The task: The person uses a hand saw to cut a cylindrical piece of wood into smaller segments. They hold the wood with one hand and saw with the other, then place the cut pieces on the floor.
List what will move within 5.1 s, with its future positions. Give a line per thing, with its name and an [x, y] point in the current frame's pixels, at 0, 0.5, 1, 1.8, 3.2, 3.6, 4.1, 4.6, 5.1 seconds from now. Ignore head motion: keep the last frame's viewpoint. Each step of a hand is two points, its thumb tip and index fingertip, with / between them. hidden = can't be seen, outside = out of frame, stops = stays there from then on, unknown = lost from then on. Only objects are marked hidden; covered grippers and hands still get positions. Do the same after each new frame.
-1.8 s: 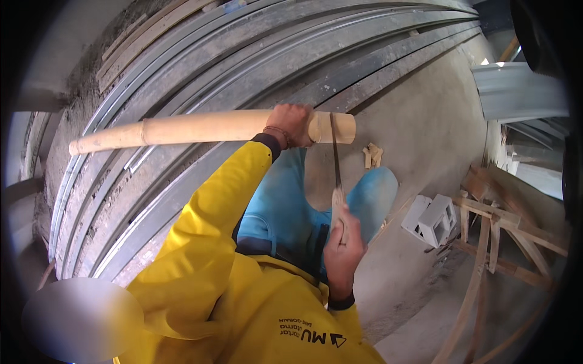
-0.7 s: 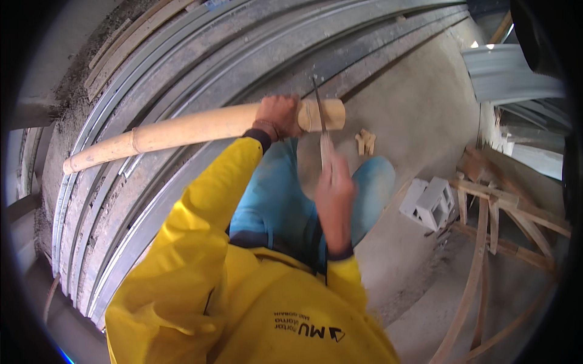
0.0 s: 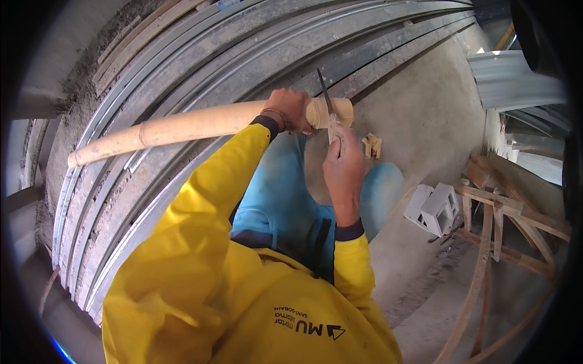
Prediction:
hand saw with wooden handle: [332, 116] [327, 122] [325, 117] [329, 159] [328, 132] [328, 144] [329, 110] [324, 105] [324, 117]
left hand: [306, 135]/[299, 109] [302, 132]/[293, 109] [301, 138]/[294, 110] [293, 122]/[290, 100] [296, 123]/[293, 100] [296, 126]/[290, 103] [293, 124]/[289, 102] [291, 121]/[286, 98] [287, 123]/[282, 98]
right hand: [338, 149]/[337, 133] [332, 151]/[333, 136] [329, 147]/[331, 132] [331, 174]/[331, 159] [334, 162]/[333, 147] [333, 166]/[333, 151] [332, 134]/[330, 121] [324, 131]/[325, 118] [319, 149]/[324, 132]

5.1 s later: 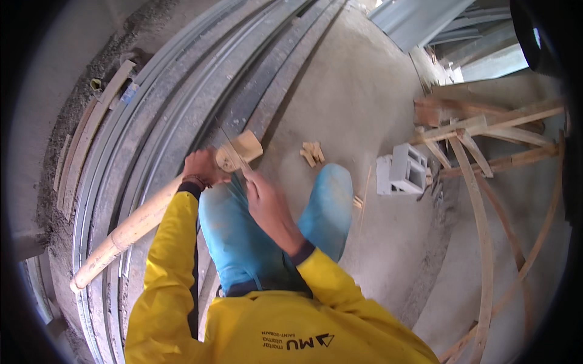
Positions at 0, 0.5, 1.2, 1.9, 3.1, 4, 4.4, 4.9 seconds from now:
hand saw with wooden handle: [244, 166] [252, 184] [240, 166] [241, 167] [243, 169] [243, 171] [245, 174] [251, 186]
left hand: [226, 178]/[213, 159] [227, 174]/[215, 156] [235, 183]/[222, 163] [240, 181]/[223, 162] [240, 180]/[223, 163] [236, 178]/[221, 161] [235, 175]/[221, 159] [238, 180]/[224, 162]
right hand: [253, 194]/[251, 178] [259, 197]/[256, 180] [253, 188]/[250, 169] [259, 194]/[252, 179] [259, 189]/[252, 177] [262, 195]/[256, 184] [262, 198]/[255, 187] [267, 205]/[260, 195]

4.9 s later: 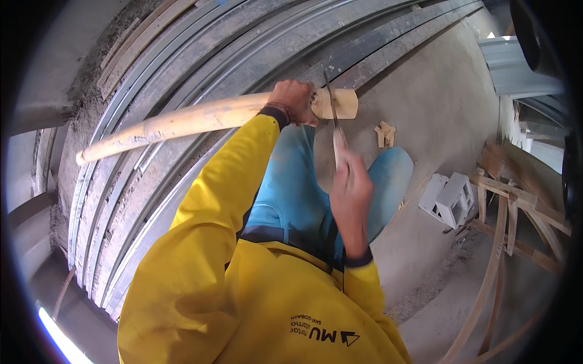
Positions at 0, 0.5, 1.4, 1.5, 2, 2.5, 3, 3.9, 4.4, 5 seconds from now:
hand saw with wooden handle: [337, 130] [342, 146] [341, 154] [335, 149] [334, 106] [352, 161] [349, 149] [337, 107] [338, 143] [341, 140]
right hand: [344, 159]/[341, 145] [345, 171]/[343, 156] [341, 191]/[339, 175] [338, 187]/[338, 172] [343, 136]/[340, 123] [359, 195]/[358, 180] [351, 173]/[349, 160] [340, 136]/[340, 122] [346, 178]/[343, 163] [347, 179]/[345, 163]

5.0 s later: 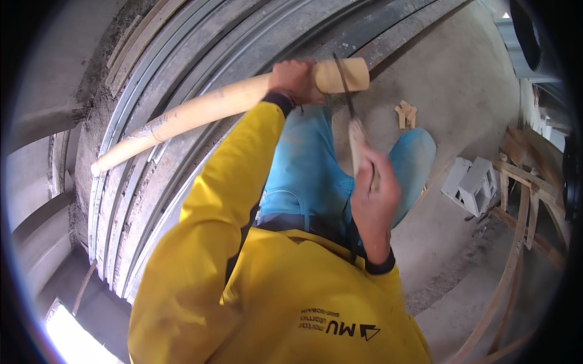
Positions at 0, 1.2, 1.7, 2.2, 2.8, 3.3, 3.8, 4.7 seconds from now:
long bamboo pole: [224, 102] [214, 110] [228, 107] [221, 111] [225, 105] [225, 103] [216, 100] [218, 101]
hand saw with wooden handle: [354, 120] [369, 130] [348, 78] [339, 79] [347, 99] [343, 85] [347, 132] [344, 96]
right hand: [363, 163]/[360, 145] [386, 167]/[384, 154] [361, 121]/[355, 110] [353, 109]/[348, 99] [355, 137]/[352, 124] [347, 118]/[344, 104] [346, 161]/[346, 146] [346, 131]/[345, 119]

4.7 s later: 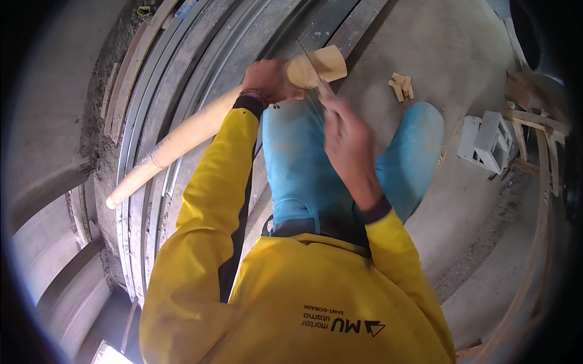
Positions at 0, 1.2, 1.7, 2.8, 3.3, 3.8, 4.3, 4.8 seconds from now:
long bamboo pole: [208, 121] [204, 123] [196, 128] [202, 124] [206, 120] [211, 116] [215, 115] [216, 114]
hand saw with wooden handle: [322, 84] [320, 77] [320, 83] [336, 89] [338, 93] [333, 90] [335, 100] [326, 80]
left hand: [301, 94]/[286, 70] [302, 92]/[290, 69] [296, 90]/[284, 74] [303, 92]/[282, 74] [303, 60]/[280, 68] [315, 62]/[285, 69] stops
right hand: [334, 119]/[330, 106] [324, 99]/[320, 84] [332, 117]/[328, 104] [354, 127]/[354, 107] [347, 133]/[353, 109] [342, 130]/[347, 108] [347, 138]/[346, 120] [342, 117]/[339, 100]

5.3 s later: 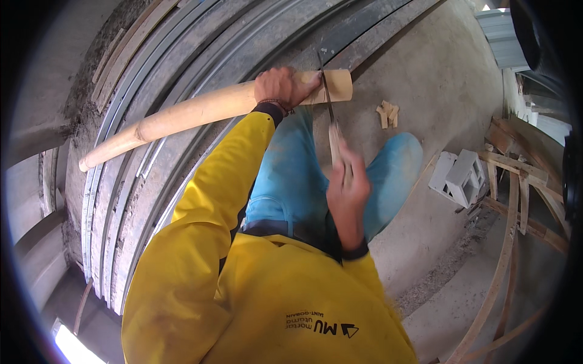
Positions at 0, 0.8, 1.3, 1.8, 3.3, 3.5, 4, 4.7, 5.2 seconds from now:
hand saw with wooden handle: [332, 123] [334, 136] [334, 120] [327, 95] [332, 96] [336, 136] [335, 123] [338, 140] [330, 86]
left hand: [319, 77]/[292, 82] [320, 78]/[289, 83] [322, 76]/[292, 82] [321, 75]/[291, 81] [303, 68]/[295, 79] [301, 69]/[293, 80] [303, 67]/[295, 78] [304, 68]/[296, 77] [306, 103]/[293, 70]
right hand: [338, 162]/[342, 145] [338, 172]/[342, 154] [336, 158]/[340, 141] [331, 128]/[333, 111] [339, 126]/[340, 109] [342, 169]/[346, 154] [340, 161]/[341, 144] [341, 176]/[344, 159] [338, 115]/[340, 100]

